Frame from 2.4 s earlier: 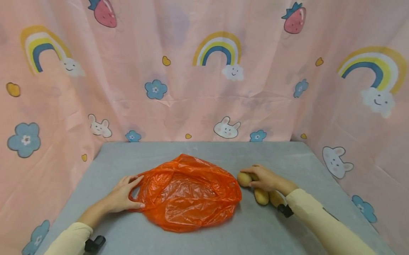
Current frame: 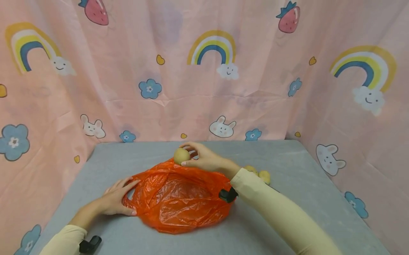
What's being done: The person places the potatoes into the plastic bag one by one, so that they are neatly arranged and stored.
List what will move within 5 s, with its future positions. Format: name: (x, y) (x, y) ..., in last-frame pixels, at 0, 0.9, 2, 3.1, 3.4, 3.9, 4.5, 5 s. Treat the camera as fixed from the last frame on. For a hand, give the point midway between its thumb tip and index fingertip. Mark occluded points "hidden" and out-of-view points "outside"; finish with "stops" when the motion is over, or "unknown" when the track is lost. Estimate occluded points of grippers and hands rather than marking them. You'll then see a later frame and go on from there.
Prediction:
yellow potato: (181, 156) (155, 171) (154, 180) (152, 185) stops
right hand: (186, 155) (161, 171) (160, 178) (157, 181) (161, 176) (179, 166) (207, 157) (230, 155)

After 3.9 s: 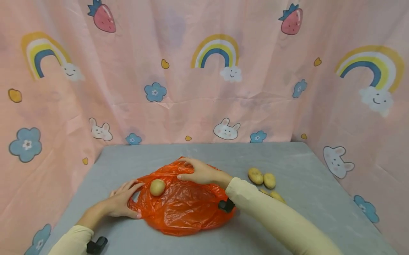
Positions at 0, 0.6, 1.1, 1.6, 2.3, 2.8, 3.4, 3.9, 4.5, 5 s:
yellow potato: (256, 176) (256, 176) (256, 176) (256, 176) (255, 176) (255, 175) (249, 164) (238, 163) (219, 169) (201, 177)
right hand: (183, 167) (211, 159) (234, 157) (249, 162) (259, 175) (258, 174) (252, 163) (242, 163) (222, 169) (205, 177)

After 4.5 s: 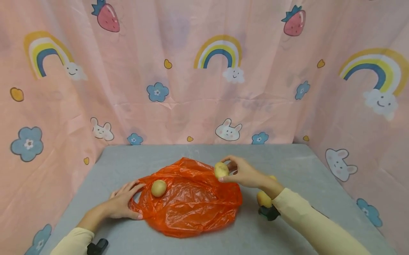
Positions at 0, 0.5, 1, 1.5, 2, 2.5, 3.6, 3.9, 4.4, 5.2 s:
yellow potato: (221, 171) (204, 178) (184, 189) (170, 194) (174, 191) stops
right hand: (224, 170) (207, 178) (188, 188) (173, 194) (178, 190) (178, 189) (177, 187) (177, 186) (179, 182) (185, 177)

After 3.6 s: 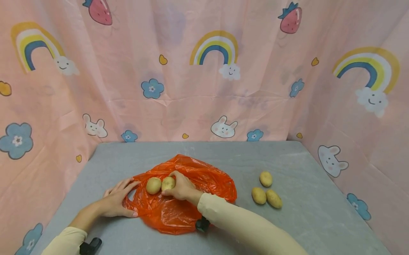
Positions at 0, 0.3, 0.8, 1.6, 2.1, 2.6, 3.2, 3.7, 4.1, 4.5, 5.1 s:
right hand: (172, 184) (172, 184) (174, 179) (180, 174) (194, 168) (219, 161) (241, 159) (259, 160) (268, 165) (268, 175) (267, 177)

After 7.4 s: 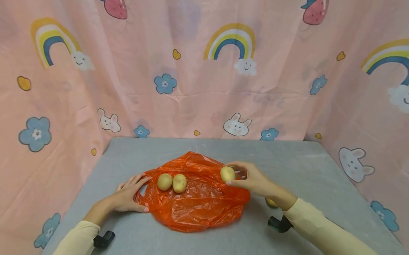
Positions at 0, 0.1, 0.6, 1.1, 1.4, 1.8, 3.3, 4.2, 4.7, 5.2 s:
yellow potato: (228, 174) (223, 177) (202, 188) (196, 187) (195, 185) stops
right hand: (230, 174) (226, 177) (205, 186) (199, 185) (198, 182) (198, 183) (197, 180) (209, 173) (228, 167) (250, 168)

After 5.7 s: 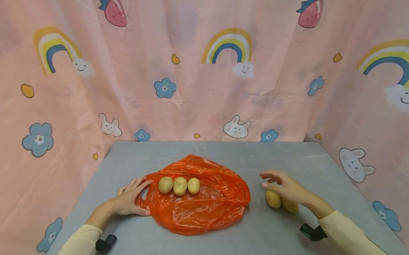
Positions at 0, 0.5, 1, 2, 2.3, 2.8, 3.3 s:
yellow potato: (273, 199) (273, 199) (273, 198) (273, 192) (273, 184) (263, 176) (250, 174)
right hand: (265, 178) (275, 192) (275, 197) (274, 191) (276, 181) (266, 175) (252, 173)

